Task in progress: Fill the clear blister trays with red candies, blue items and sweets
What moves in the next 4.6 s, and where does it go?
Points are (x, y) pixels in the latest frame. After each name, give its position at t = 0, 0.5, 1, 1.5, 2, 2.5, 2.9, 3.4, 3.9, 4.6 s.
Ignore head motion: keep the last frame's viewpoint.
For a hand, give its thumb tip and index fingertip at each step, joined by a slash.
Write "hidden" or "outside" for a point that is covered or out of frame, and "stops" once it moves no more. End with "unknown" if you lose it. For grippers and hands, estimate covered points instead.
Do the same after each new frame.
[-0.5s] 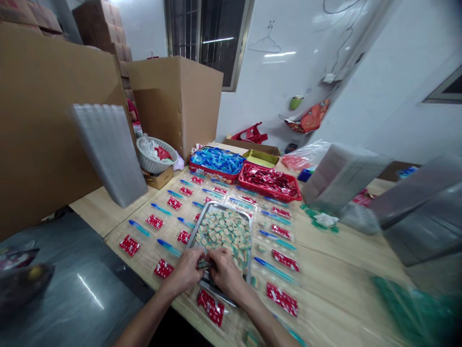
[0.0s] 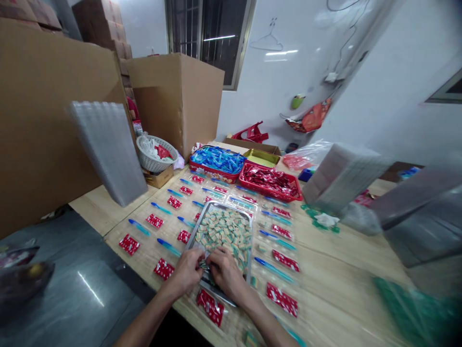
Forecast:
small stack of green and tan sweets: (205, 258) (206, 258) (207, 257) (206, 256) (204, 256) (203, 258) (191, 271) (187, 283) (187, 284) (191, 289)
left hand: (198, 270)/(205, 266) (197, 270)/(204, 264) (197, 269)/(204, 264) (197, 269)/(204, 264) (196, 267)/(204, 263) (198, 267)/(201, 260) (184, 277)/(189, 271) (180, 290)/(186, 285) (182, 288)/(189, 292) unknown
right hand: (217, 267)/(208, 269) (216, 271)/(206, 261) (216, 271)/(206, 257) (215, 269)/(206, 258) (214, 266)/(205, 261) (209, 266)/(206, 264) (199, 280)/(198, 279) (194, 288)/(192, 288) (192, 284)/(187, 293) (201, 287)/(191, 290)

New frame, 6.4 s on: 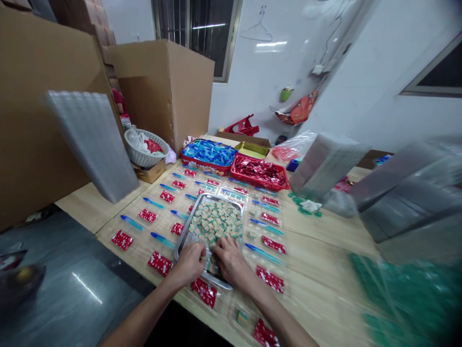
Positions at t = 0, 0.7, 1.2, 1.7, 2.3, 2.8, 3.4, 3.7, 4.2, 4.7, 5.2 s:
small stack of green and tan sweets: hidden hidden hidden (201, 260) (203, 251) (199, 249) (199, 251) (199, 252) (199, 253) (198, 252) (196, 246)
left hand: (200, 259)/(205, 258) (197, 254)/(201, 255) (196, 254)/(200, 254) (195, 255)/(200, 255) (194, 253)/(200, 253) (191, 259)/(197, 256) (192, 260)/(197, 255) (192, 260)/(197, 257) (192, 260)/(198, 257) (191, 262)/(202, 248) (193, 260)/(202, 250)
right hand: (220, 256)/(215, 258) (222, 258)/(219, 259) (221, 265)/(215, 264) (216, 266)/(209, 271) (214, 261)/(208, 260) (209, 261)/(202, 257) (207, 261)/(201, 255) (208, 261)/(202, 256) (207, 261)/(202, 261) (205, 259)/(197, 262) (199, 258)/(192, 261)

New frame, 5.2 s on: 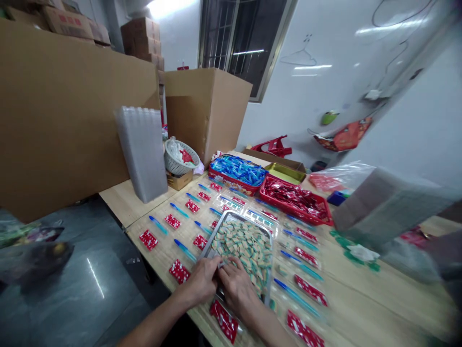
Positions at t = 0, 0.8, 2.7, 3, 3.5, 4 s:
small stack of green and tan sweets: (220, 265) (230, 198) (243, 202) hidden hidden hidden
right hand: (222, 279)/(215, 280) (229, 196)/(231, 196) (242, 203)/(240, 204) (260, 259)/(256, 257) (257, 288)/(246, 280) (251, 282)/(247, 281)

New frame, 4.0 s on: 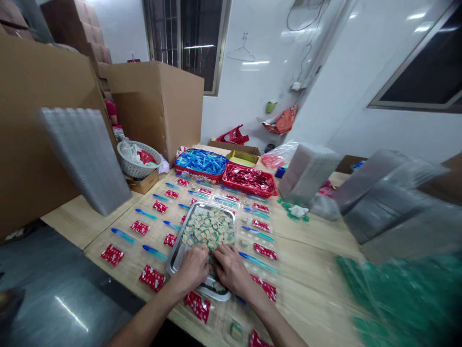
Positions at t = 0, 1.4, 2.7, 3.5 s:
small stack of green and tan sweets: (212, 255) (192, 268) stops
left hand: (205, 263)/(208, 258) (188, 275)/(194, 273) (186, 275)/(191, 275) (183, 276)/(189, 273)
right hand: (217, 262)/(213, 263) (200, 276)/(191, 272) (204, 261)/(199, 264) (200, 275)/(194, 275)

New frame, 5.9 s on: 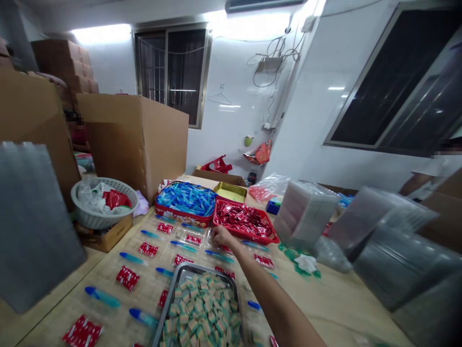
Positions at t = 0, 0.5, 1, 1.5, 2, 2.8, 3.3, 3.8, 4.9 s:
right hand: (208, 236)/(209, 234) (213, 243)/(212, 244) (212, 243)/(211, 245) outside outside outside outside outside outside

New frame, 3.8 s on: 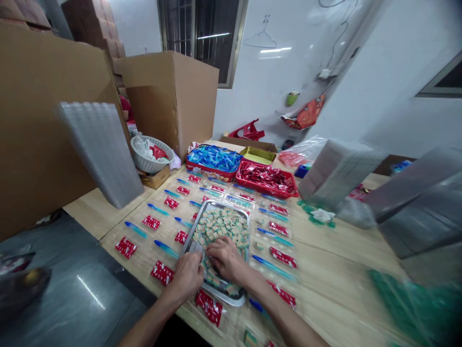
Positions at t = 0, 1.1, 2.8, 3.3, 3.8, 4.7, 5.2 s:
small stack of green and tan sweets: (204, 255) (200, 261) (201, 190) (197, 194) (196, 194) hidden hidden
right hand: (214, 259)/(208, 264) (210, 268)/(204, 268) (198, 190)/(200, 191) (197, 195)/(197, 196) (194, 194)/(197, 194) (230, 272)/(222, 271) (217, 272)/(213, 273)

